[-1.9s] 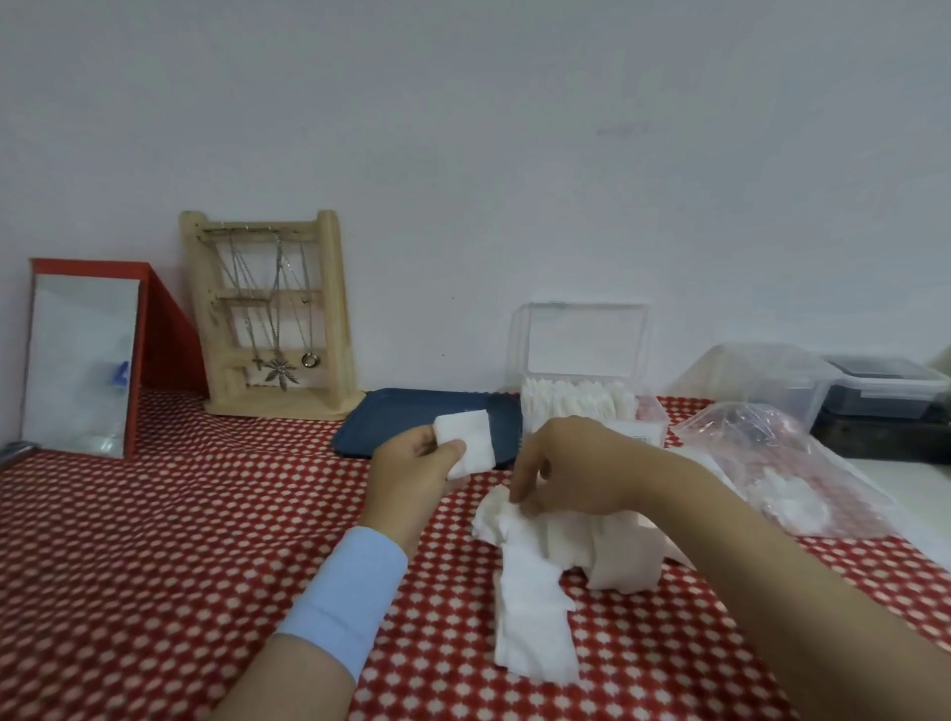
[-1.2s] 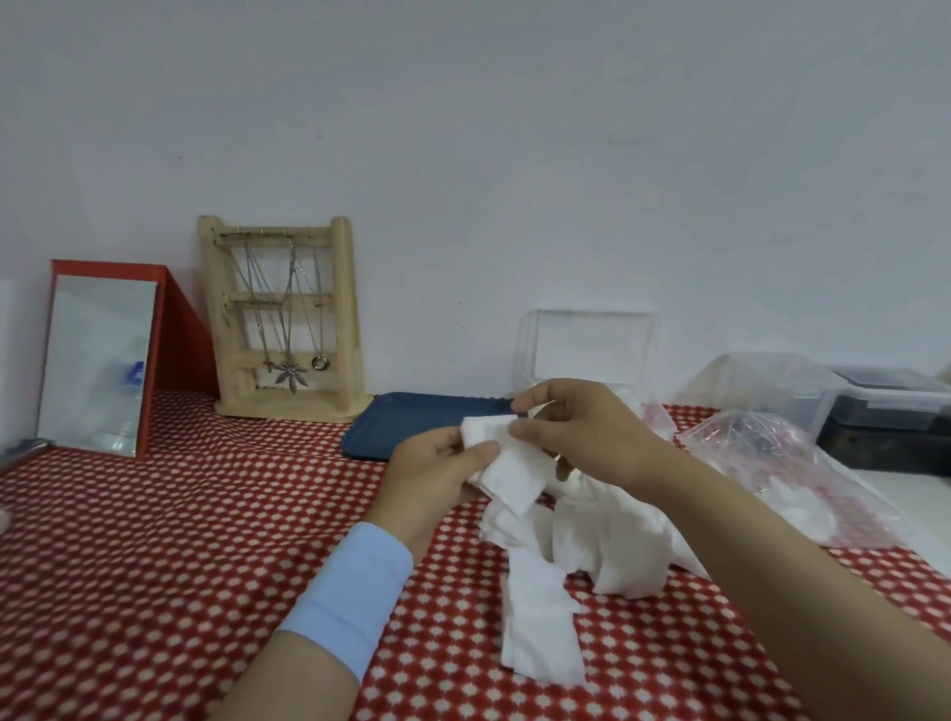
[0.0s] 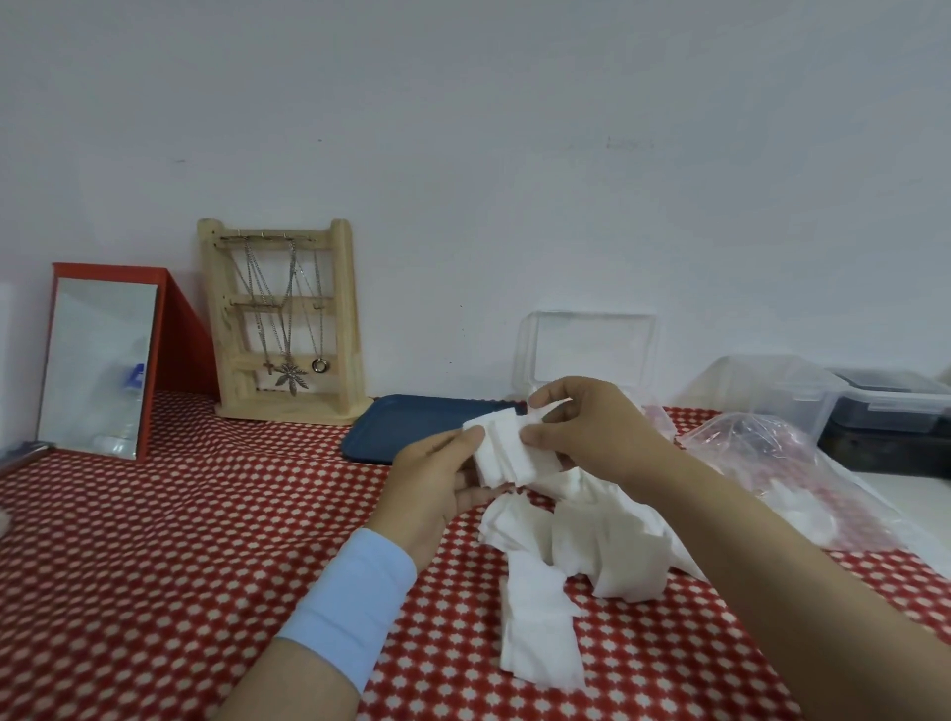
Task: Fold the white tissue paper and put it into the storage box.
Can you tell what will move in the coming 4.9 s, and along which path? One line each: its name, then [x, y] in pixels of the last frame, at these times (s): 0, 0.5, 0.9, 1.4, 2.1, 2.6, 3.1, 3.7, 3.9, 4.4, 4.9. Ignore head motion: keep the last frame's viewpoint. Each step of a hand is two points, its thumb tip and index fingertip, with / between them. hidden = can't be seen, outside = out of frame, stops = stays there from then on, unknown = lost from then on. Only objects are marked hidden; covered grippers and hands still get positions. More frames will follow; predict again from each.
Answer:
stack of white tissue squares: [495, 447] [511, 454] [505, 458] [466, 448] [496, 455] [502, 455] [458, 441] [502, 448] [504, 451] [517, 457] [635, 348]
white tissue piece: [511, 528] [511, 528] [511, 528] [511, 528] [511, 528] [511, 528] [496, 526] [514, 434] [506, 447] hidden hidden
left hand: [481, 434]/[496, 435] [489, 439]/[504, 442] [506, 467]/[508, 448] [466, 456]/[465, 437] [478, 441]/[489, 442] [503, 462]/[502, 447] [445, 432]/[450, 431] [476, 439]/[487, 443] [481, 438]/[494, 443] [514, 473]/[507, 439] [586, 355]/[589, 351]
right hand: [525, 435]/[531, 420] [519, 435]/[524, 431] [503, 436]/[510, 415] [521, 528]/[517, 473] [506, 440]/[520, 440] [494, 431]/[524, 421] [505, 539]/[518, 518] [515, 441]/[526, 442] [502, 452]/[515, 440] [513, 455]/[507, 445] [652, 353]/[659, 359]

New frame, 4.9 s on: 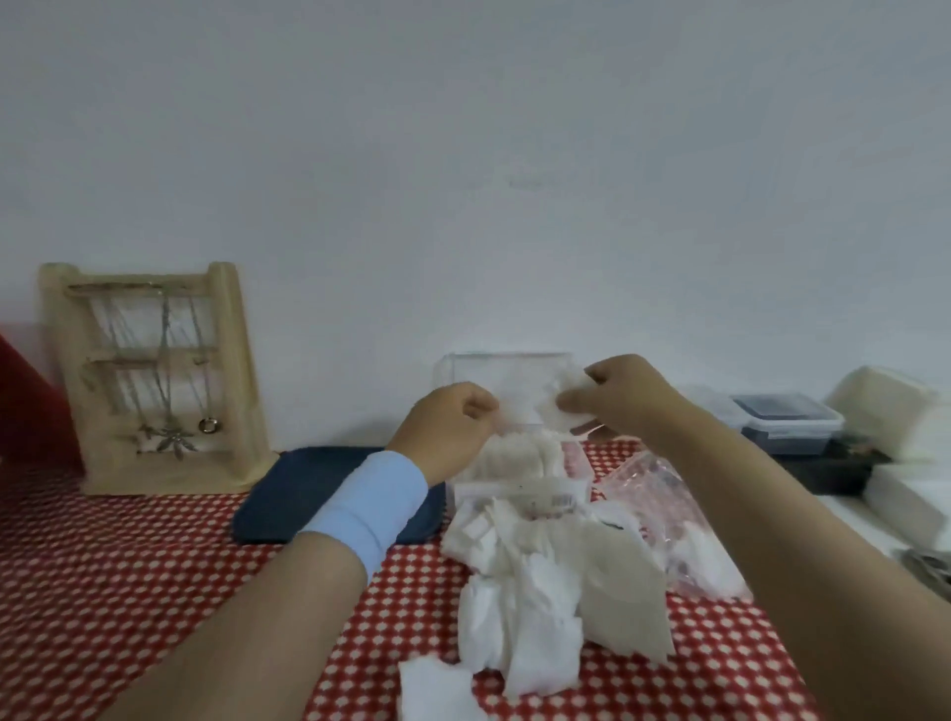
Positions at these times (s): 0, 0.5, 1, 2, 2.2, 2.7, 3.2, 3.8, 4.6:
stack of white tissue squares: [547, 397] [564, 411] hidden hidden hidden hidden hidden hidden hidden
stack of white tissue squares: hidden hidden hidden hidden hidden hidden hidden [482, 538] [452, 487]
left hand: [496, 409]/[500, 402] [552, 443]/[532, 450] [523, 456]/[509, 448] [552, 468]/[553, 435] [534, 476]/[514, 416] [515, 476]/[488, 422] [472, 469]/[483, 462] [479, 535]/[481, 517] [459, 492]/[458, 476]
right hand: [563, 402]/[571, 406] [570, 414]/[582, 422] [554, 438]/[578, 418] [529, 448]/[537, 455] [559, 464]/[537, 438] [555, 468]/[532, 444] [514, 502]/[481, 491] [491, 506]/[486, 501] [445, 490]/[455, 496]

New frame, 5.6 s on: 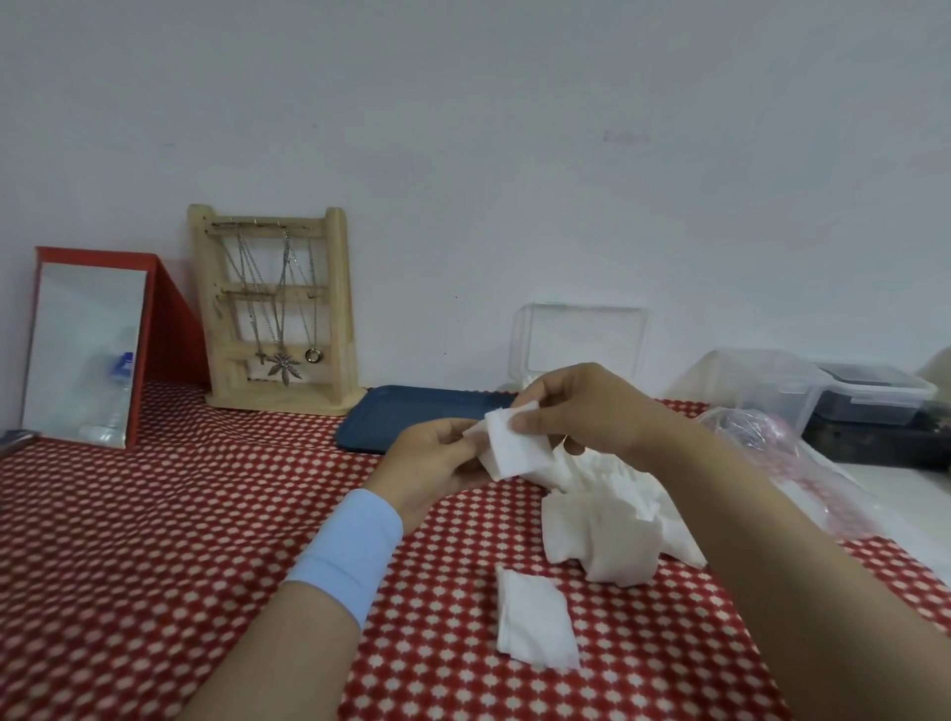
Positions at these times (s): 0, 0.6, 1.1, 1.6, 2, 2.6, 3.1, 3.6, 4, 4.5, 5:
stack of white tissue squares: [499, 449] [511, 447] [470, 439] [474, 452] [506, 446] [496, 431] [487, 439] [502, 447] [498, 441] [502, 451] [505, 435]
white tissue piece: [535, 621] [535, 621] [536, 625] [516, 469] [517, 446] [502, 428] hidden hidden hidden hidden hidden
left hand: [490, 433]/[497, 434] [501, 431]/[507, 436] [464, 444]/[468, 431] [485, 439]/[490, 452] [494, 430]/[508, 430] [479, 403]/[486, 412] [472, 412]/[485, 423] [488, 417]/[500, 427] [480, 415]/[492, 425] [487, 423]/[499, 430] [485, 425]/[497, 424]
right hand: [516, 424]/[515, 422] [501, 433]/[507, 404] [523, 603]/[482, 577] [508, 455]/[492, 453] [497, 441]/[498, 368] [498, 426]/[507, 394] [500, 432]/[507, 421] [517, 433]/[506, 400] [517, 416]/[511, 379] [514, 423]/[502, 390] [515, 417]/[526, 419]

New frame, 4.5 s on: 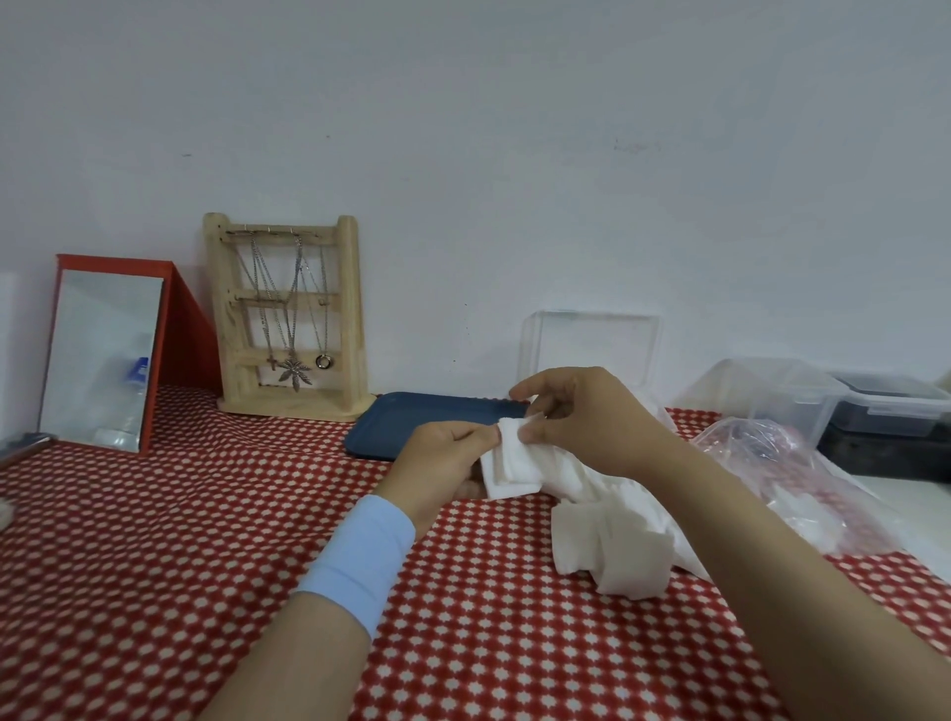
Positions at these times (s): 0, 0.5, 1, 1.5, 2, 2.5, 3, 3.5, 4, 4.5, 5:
white tissue piece: [574, 538] [574, 538] [574, 538] [574, 538] [574, 538] [574, 538] [574, 538] [579, 536] [550, 464] [530, 460] hidden
left hand: [497, 431]/[509, 439] [494, 434]/[506, 432] [500, 434]/[519, 438] [507, 463]/[513, 452] [482, 447]/[491, 442] [513, 446]/[520, 450] [515, 437]/[526, 446] [503, 467]/[502, 439] [495, 444]/[503, 443] [506, 426]/[519, 441] [499, 466]/[494, 437]
right hand: [524, 432]/[512, 398] [524, 426]/[536, 428] [519, 446]/[529, 438] [530, 462]/[526, 435] [538, 479]/[534, 469] [524, 458]/[510, 417] [517, 461]/[509, 403] [576, 528]/[571, 506] [540, 442]/[533, 445] [515, 445]/[517, 419] [565, 540]/[539, 532]

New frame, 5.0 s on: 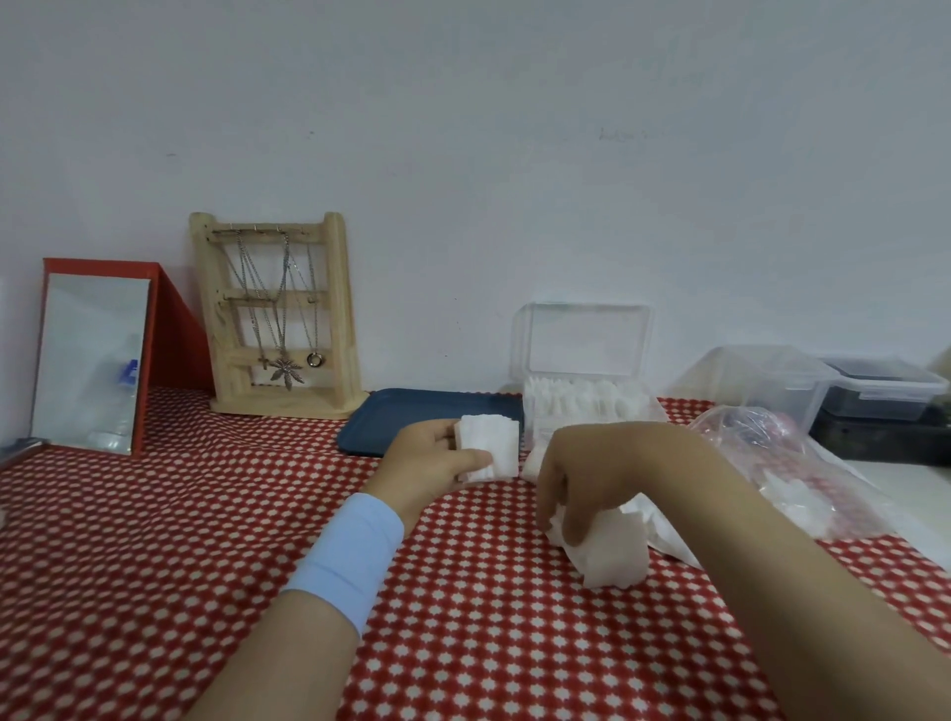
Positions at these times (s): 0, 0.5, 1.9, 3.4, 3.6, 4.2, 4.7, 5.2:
stack of white tissue squares: [489, 447] [492, 455] [505, 451] [515, 453] [510, 449] [520, 459] [517, 448] [554, 402]
left hand: [489, 459]/[484, 430] [484, 445]/[492, 441] [500, 447]/[505, 437] [492, 431]/[503, 436] [488, 429]/[499, 434] [499, 432]/[514, 437] [518, 458]/[511, 423] [548, 425]/[534, 376]
right hand: [555, 531]/[529, 523] [522, 427]/[513, 407] [528, 380]/[533, 397] [507, 430]/[507, 418] [512, 410]/[517, 408] [514, 439]/[506, 414] [511, 435]/[510, 401] [559, 394]/[560, 403]

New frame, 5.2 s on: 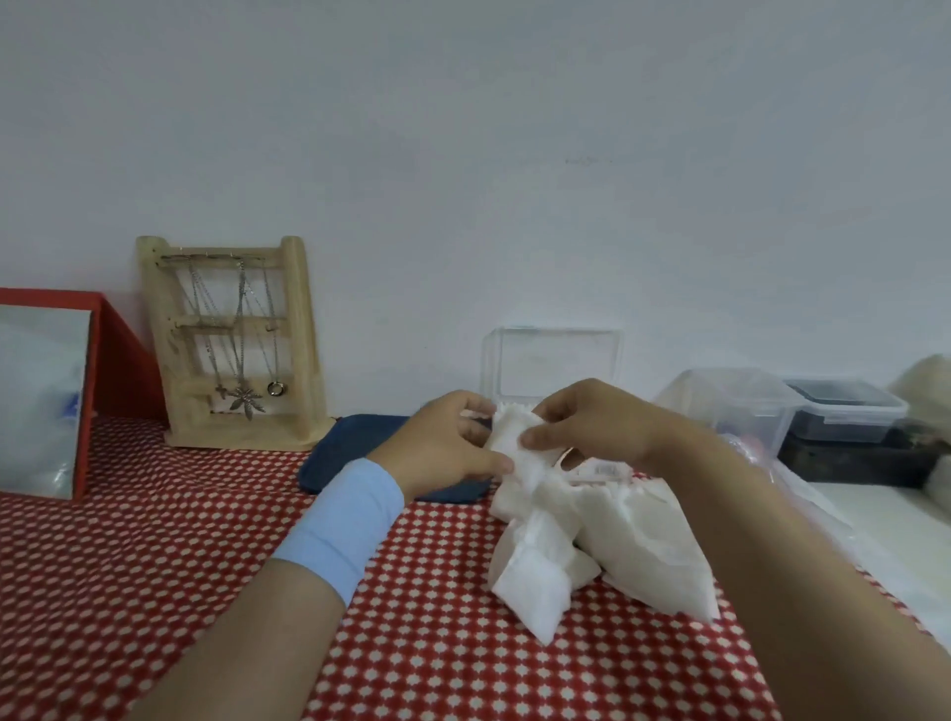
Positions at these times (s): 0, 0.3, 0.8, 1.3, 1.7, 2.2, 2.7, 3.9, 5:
stack of white tissue squares: [519, 443] [588, 379] [537, 410] [534, 435] [520, 442] hidden hidden hidden hidden
white tissue piece: hidden [513, 500] [513, 500] [513, 500] [513, 500] [513, 500] [519, 497] [499, 444] [511, 447]
left hand: [512, 468]/[499, 414] [540, 394]/[543, 393] [502, 426]/[514, 410] [490, 428]/[506, 398] [487, 432]/[500, 409] [508, 464]/[520, 418] [508, 455]/[523, 450] [493, 442]/[502, 442] [495, 416]/[513, 438]
right hand: [523, 436]/[524, 444] [599, 373]/[599, 379] [543, 411]/[558, 418] [535, 444]/[554, 430] [526, 421]/[529, 444] [528, 438]/[533, 440] [535, 483]/[566, 474] [503, 447]/[514, 452] [523, 447]/[534, 450]

